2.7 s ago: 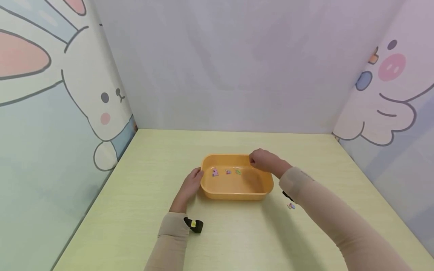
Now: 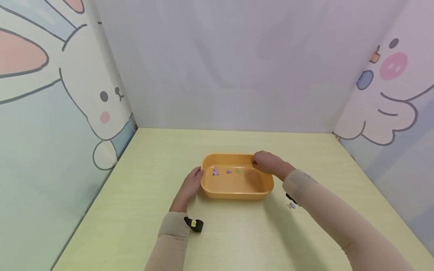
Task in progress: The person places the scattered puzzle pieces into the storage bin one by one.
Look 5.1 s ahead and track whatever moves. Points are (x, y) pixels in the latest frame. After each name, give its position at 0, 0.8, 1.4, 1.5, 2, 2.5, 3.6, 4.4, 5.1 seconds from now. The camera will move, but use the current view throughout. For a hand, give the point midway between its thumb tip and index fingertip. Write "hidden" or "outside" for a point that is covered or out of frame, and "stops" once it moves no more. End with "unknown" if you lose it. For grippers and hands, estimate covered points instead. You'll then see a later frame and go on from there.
small purple puzzle piece: (294, 184) (294, 184) (294, 184) (294, 184) (294, 184) hidden hidden (293, 181) (288, 173)
right hand: (257, 167) (269, 165) (287, 171) (289, 172) (292, 179) (296, 185) (297, 186) (294, 183) (290, 176)

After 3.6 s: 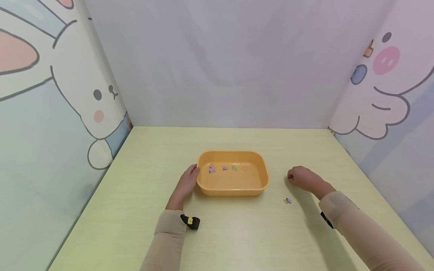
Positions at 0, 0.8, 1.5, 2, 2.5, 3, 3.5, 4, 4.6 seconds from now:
small purple puzzle piece: hidden (288, 176) (283, 169) (275, 163) (257, 160) hidden hidden hidden hidden
right hand: (292, 182) (289, 179) (285, 172) (278, 167) (259, 164) (236, 167) (226, 175) (215, 182) (213, 184)

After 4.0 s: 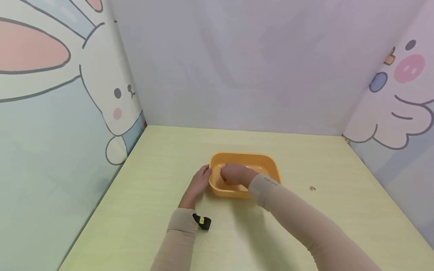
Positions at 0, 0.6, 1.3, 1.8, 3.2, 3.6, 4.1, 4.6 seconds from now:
right hand: (227, 183) (224, 186) (230, 178) (245, 171) (295, 185) (299, 198) (302, 209) (302, 212)

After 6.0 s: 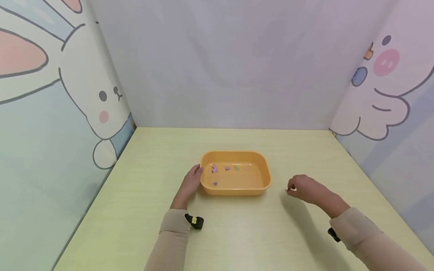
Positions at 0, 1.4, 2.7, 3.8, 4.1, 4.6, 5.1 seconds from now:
blue and purple puzzle piece: (288, 190) (244, 172) hidden (226, 183) stops
right hand: (291, 196) (246, 176) (228, 182) (239, 176) (251, 169) (291, 171) (305, 182)

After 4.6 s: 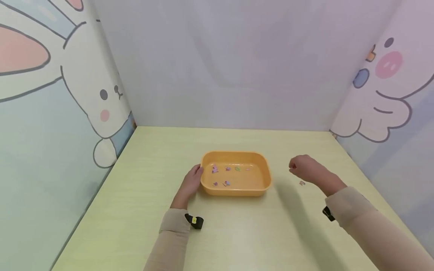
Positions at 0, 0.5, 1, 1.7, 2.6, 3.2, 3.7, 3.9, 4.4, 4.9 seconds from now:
pink patterned puzzle piece: (302, 183) hidden hidden (302, 183) (301, 182) (296, 175) (278, 164) (273, 162) (262, 164) (249, 169)
right hand: (292, 172) (306, 183) (307, 187) (306, 187) (305, 186) (299, 179) (281, 168) (275, 167) (263, 168) (250, 173)

